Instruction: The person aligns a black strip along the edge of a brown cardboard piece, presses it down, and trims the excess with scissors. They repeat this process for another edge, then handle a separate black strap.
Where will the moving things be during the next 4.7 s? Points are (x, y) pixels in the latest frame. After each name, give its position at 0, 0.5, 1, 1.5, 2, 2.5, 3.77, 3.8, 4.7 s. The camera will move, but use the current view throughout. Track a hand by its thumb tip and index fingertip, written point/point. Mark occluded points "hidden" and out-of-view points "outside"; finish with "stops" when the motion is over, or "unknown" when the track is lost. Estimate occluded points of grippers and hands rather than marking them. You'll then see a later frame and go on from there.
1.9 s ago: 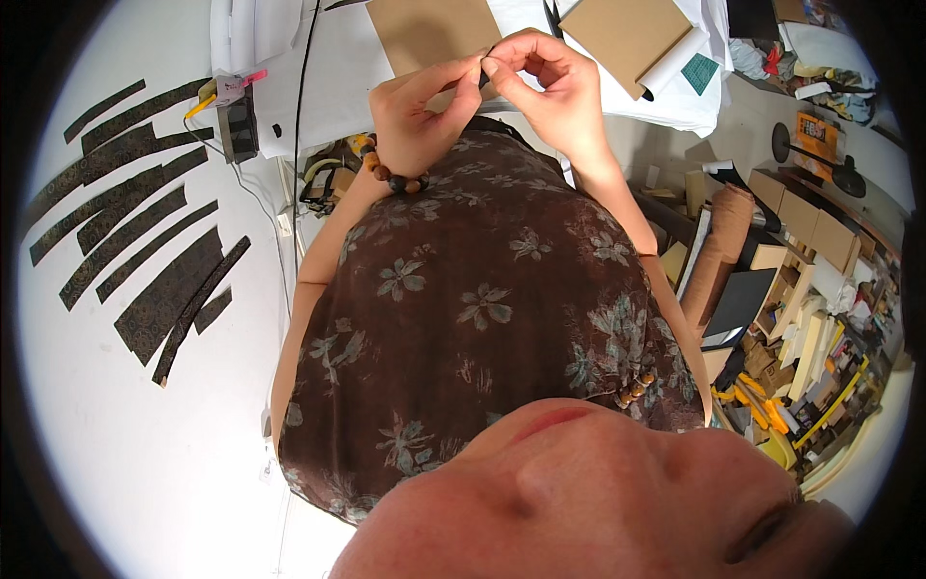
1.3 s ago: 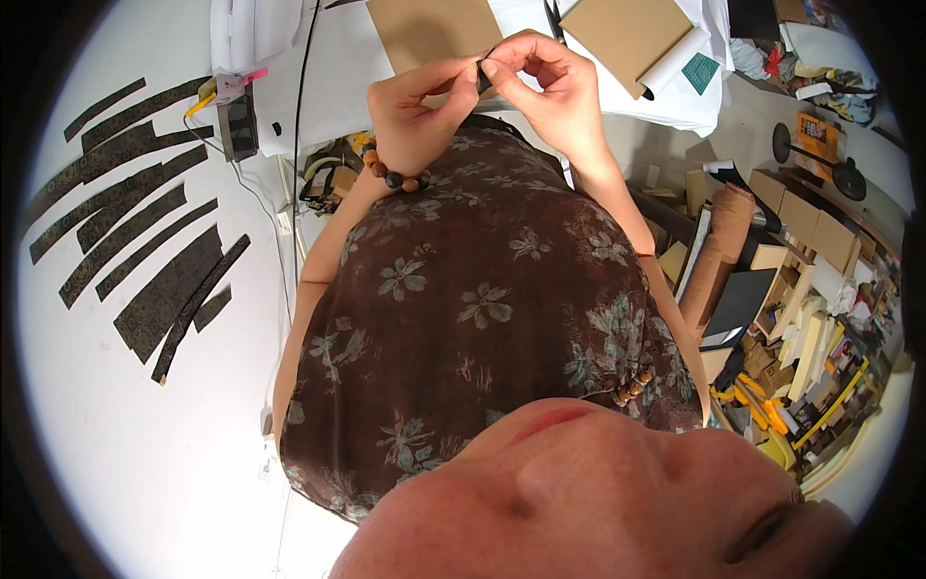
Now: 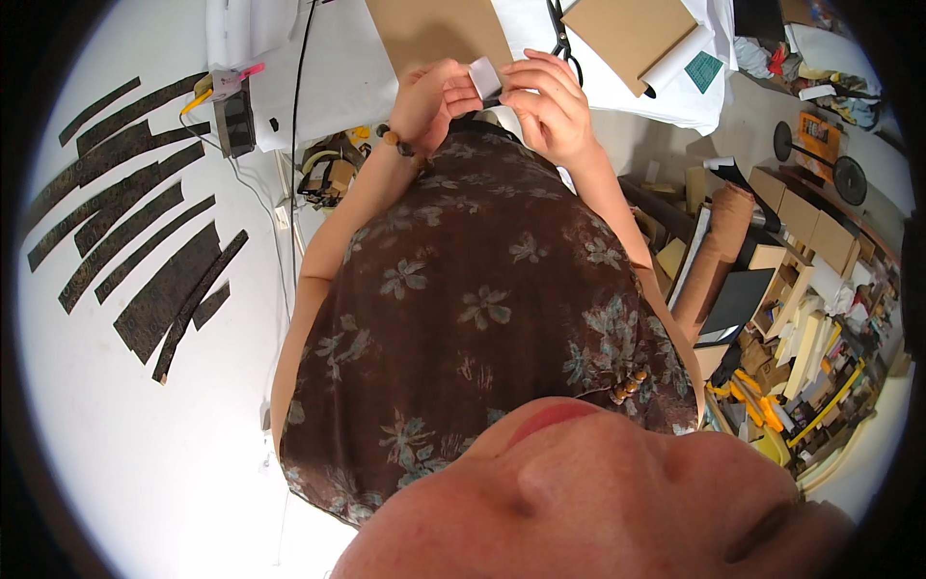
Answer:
brown cardboard piece: (437, 29) (435, 41) outside (400, 24) (350, 18) (348, 16) (362, 10) stops
black strip with white backing: (486, 81) (548, 108) (578, 83) (497, 74) (495, 53) (484, 49) (476, 52) (476, 52) (464, 48)
left hand: (456, 64)/(475, 72) (413, 107)/(423, 79) (343, 44)/(359, 29) (310, 3)/outside (460, 41)/(472, 25) (455, 41)/(463, 32) (470, 38)/(463, 37) (470, 37)/(463, 36) (458, 36)/(459, 34)
right hand: (509, 100)/(507, 94) (576, 104)/(589, 93) (580, 76)/(600, 59) (488, 48)/(488, 22) (499, 49)/(501, 22) (487, 49)/(486, 6) (479, 45)/(481, 51) (478, 44)/(479, 54) (467, 44)/(472, 54)

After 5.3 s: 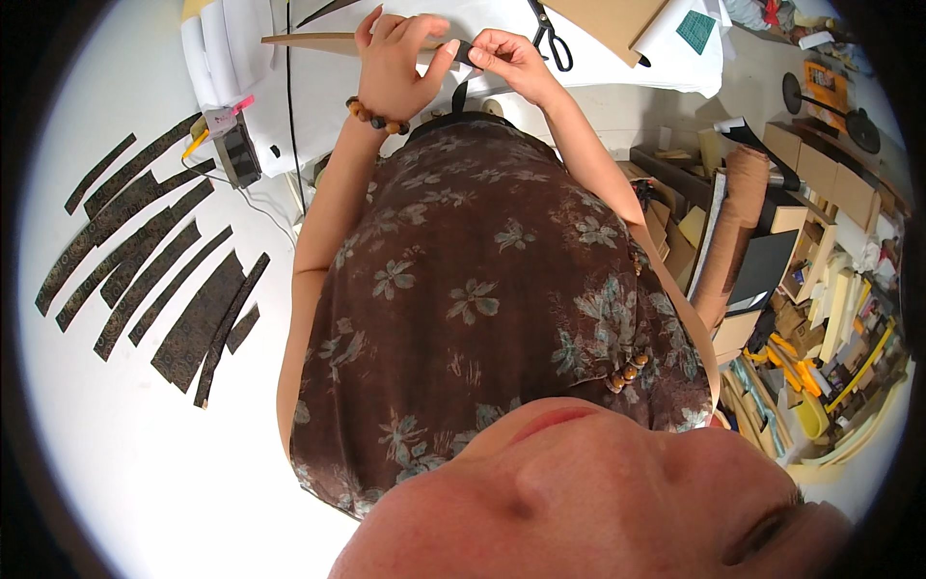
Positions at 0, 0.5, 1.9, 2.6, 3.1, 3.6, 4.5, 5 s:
brown cardboard piece: (336, 43) (344, 34) hidden (438, 55) (424, 64) (434, 101) (439, 102) (444, 104)
black strip with white backing: (463, 56) (477, 58) (588, 182) (573, 86) (502, 42) (481, 73) (471, 71) (467, 76)
left hand: (455, 48)/(451, 35) (439, 39)/(475, 30) unknown
right hand: (470, 56)/(468, 63) (478, 49)/(475, 59) (632, 158)/(631, 160) (710, 148)/(708, 158) (650, 147)/(649, 122) (529, 130)/(536, 136) (539, 129)/(542, 142) (547, 133)/(544, 141)

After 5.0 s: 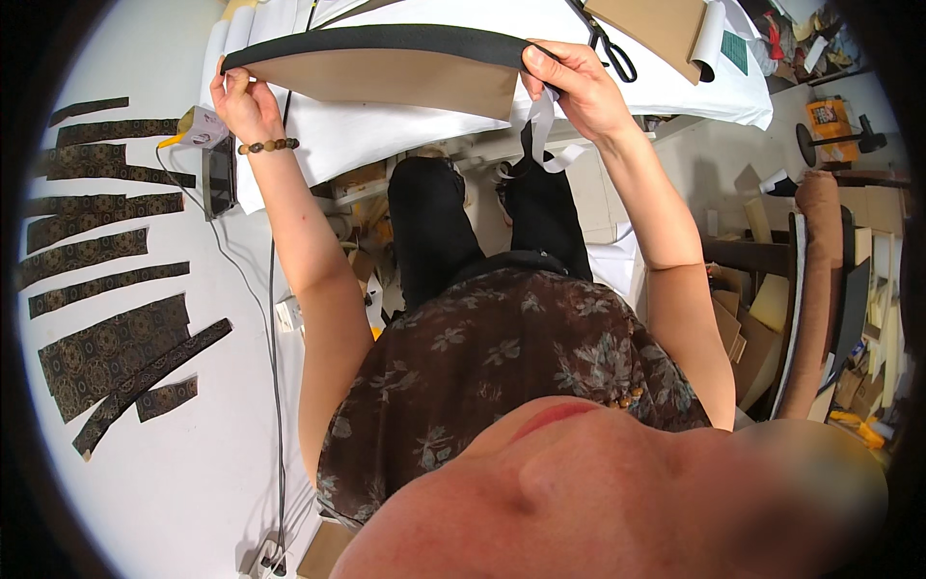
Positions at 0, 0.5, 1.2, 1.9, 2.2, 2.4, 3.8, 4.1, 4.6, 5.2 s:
brown cardboard piece: (383, 78) (386, 76) (355, 86) (349, 87) (343, 87) (347, 87) (336, 102) (340, 104) (293, 91) (314, 79)
black strip with white backing: (412, 36) (401, 28) (366, 29) (356, 30) (353, 31) (358, 31) (342, 39) (351, 39) (413, 44) (326, 35)
left hand: (239, 69)/(220, 68) (240, 72)/(219, 69) (194, 73)/(198, 64) (201, 54)/(201, 54) (193, 58)/(199, 60) (207, 46)/(206, 52) (216, 56)/(219, 41) (278, 49)/(283, 25) (396, 56)/(396, 22) (438, 68)/(444, 34)
right hand: (527, 56)/(524, 85) (535, 48)/(534, 84) (521, 38)/(522, 88) (500, 36)/(501, 86) (495, 39)/(494, 89) (491, 40)/(489, 87) (466, 50)/(458, 86) (467, 45)/(461, 80) (469, 39)/(467, 82) (479, 55)/(462, 83)

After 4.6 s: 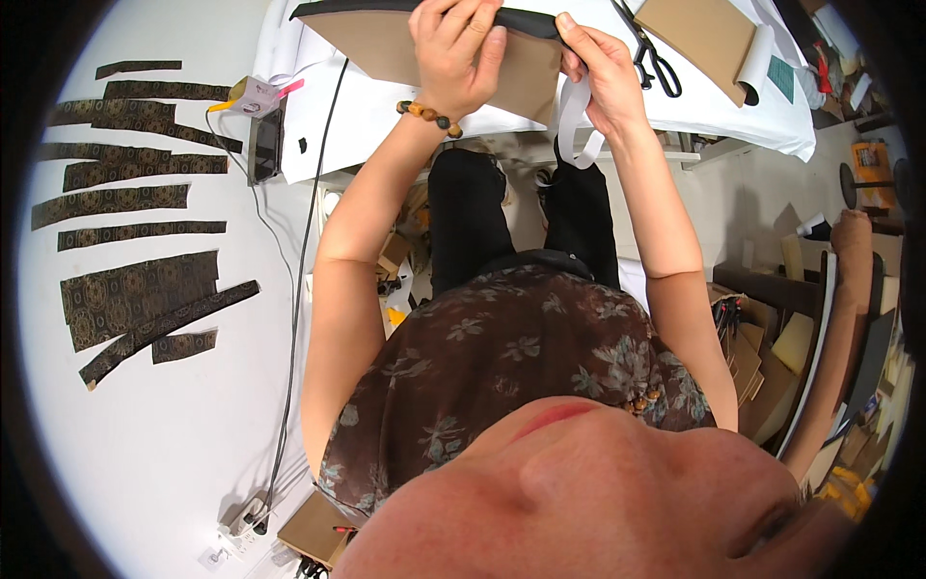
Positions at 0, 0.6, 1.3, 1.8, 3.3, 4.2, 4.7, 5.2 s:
brown cardboard piece: (405, 49) (425, 40) (428, 41) (420, 37) (408, 40) (448, 28) stops
black strip with white backing: (514, 20) (436, 5) (438, 3) (434, 1) (540, 32) (528, 135) (563, 100) outside
left hand: (499, 29)/outside (535, 44)/(540, 14) (529, 41)/(564, 19) (521, 41)/(561, 20) (560, 50)/(549, 17) outside outside outside
right hand: (563, 20)/(561, 58) (571, 34)/(557, 58) (569, 31)/(543, 45) (562, 49)/(540, 50) (522, 80)/(556, 53) outside outside outside

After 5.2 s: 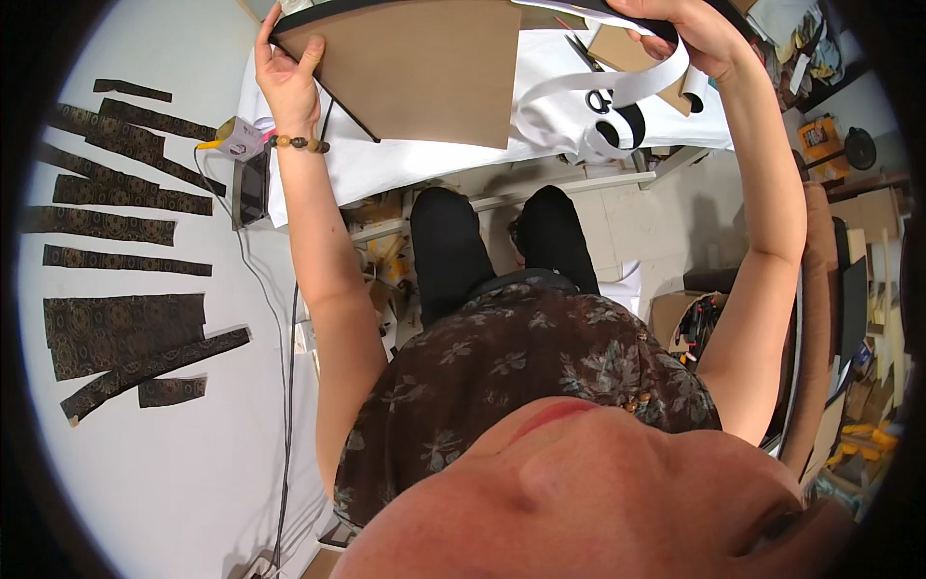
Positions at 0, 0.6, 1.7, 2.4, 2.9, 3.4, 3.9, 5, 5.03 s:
brown cardboard piece: (420, 75) (417, 75) (396, 65) (372, 55) (380, 59) (384, 57) (385, 55) (382, 48) (374, 44)
black strip with white backing: (557, 6) (498, 3) outside (379, 35) (377, 43) (383, 43) (385, 41) (376, 33) (371, 29)
left hand: (323, 36)/(278, 11) (321, 40)/(279, 13) (307, 24)/(265, 3) (317, 75)/(319, 51) (309, 82)/(308, 68) (309, 77)/(302, 69) (309, 77)/(302, 70) (297, 61)/(295, 33) (283, 57)/(286, 28)
right hand: (610, 2)/(608, 20) (586, 58)/(583, 73) outside/(489, 24) (482, 10)/(497, 39) (481, 19)/(506, 47) (477, 25)/(489, 57) (479, 16)/(501, 50) (480, 29)/(496, 60) (479, 29)/(495, 59)

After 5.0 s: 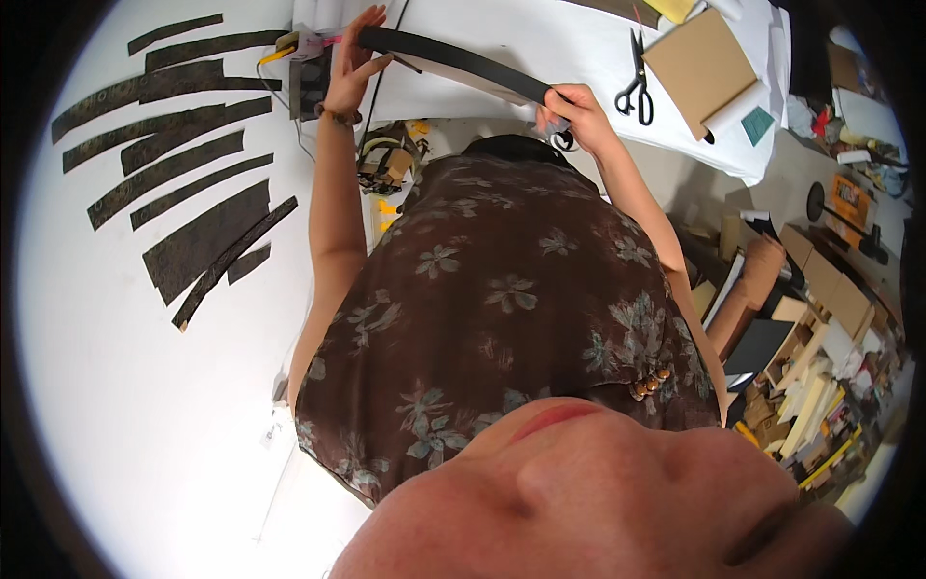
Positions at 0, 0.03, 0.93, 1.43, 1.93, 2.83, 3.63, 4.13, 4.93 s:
brown cardboard piece: (466, 78) (460, 77) (459, 78) (460, 80) (476, 85) (429, 77) (418, 70) (419, 65) (404, 57)
black strip with white backing: (463, 59) (459, 58) (461, 57) (462, 60) (471, 64) (434, 67) (424, 56) (430, 49) (422, 43)
left hand: (386, 52)/(383, 19) (376, 55)/(375, 18) (366, 28)/(378, 22) (374, 29)/(375, 21) (443, 44)/(395, 35) (462, 89)/(428, 81) (491, 107)/(516, 74) (503, 105)/(534, 82) (488, 77)/(508, 66)
right hand: (544, 94)/(546, 120) (543, 92)/(545, 119) (542, 89)/(545, 117) (542, 90)/(545, 118) (541, 92)/(544, 119) (503, 96)/(503, 116) (516, 93)/(510, 114) (529, 89)/(522, 107) (534, 90)/(527, 111)

